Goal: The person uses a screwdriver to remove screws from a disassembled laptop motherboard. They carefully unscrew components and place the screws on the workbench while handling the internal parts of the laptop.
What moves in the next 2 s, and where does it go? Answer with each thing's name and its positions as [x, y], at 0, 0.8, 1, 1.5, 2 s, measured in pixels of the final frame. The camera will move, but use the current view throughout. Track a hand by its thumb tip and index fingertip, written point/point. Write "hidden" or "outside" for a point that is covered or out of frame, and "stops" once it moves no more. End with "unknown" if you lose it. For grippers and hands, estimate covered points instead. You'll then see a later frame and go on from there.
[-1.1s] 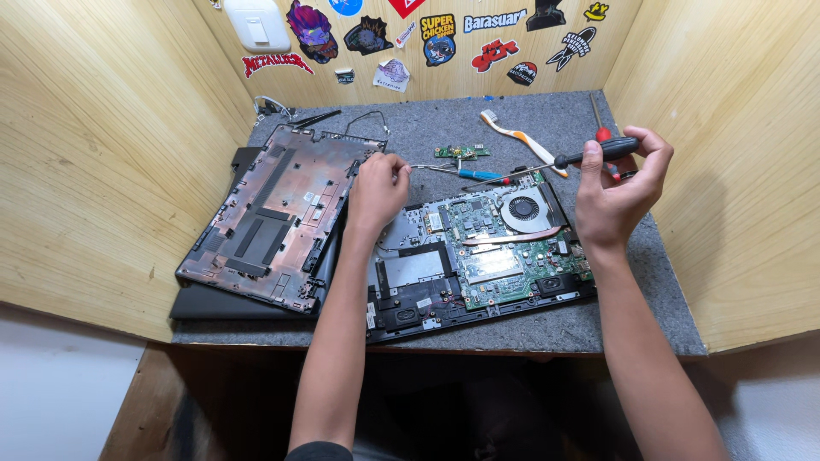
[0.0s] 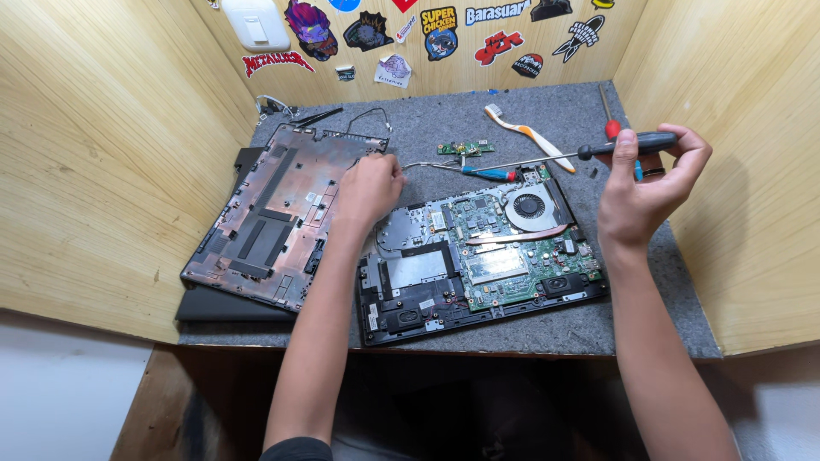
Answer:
long screwdriver with black handle: [587, 152] [576, 158] [577, 158] [574, 161] [560, 171]
left hand: [404, 180]/[394, 185] [381, 183]/[380, 185] [375, 178]/[376, 184] [405, 201]/[405, 204] [431, 243]/[434, 240]
right hand: [630, 129]/[659, 132] [621, 131]/[649, 131] [622, 131]/[650, 132] [619, 132]/[648, 132] [602, 135]/[627, 133]

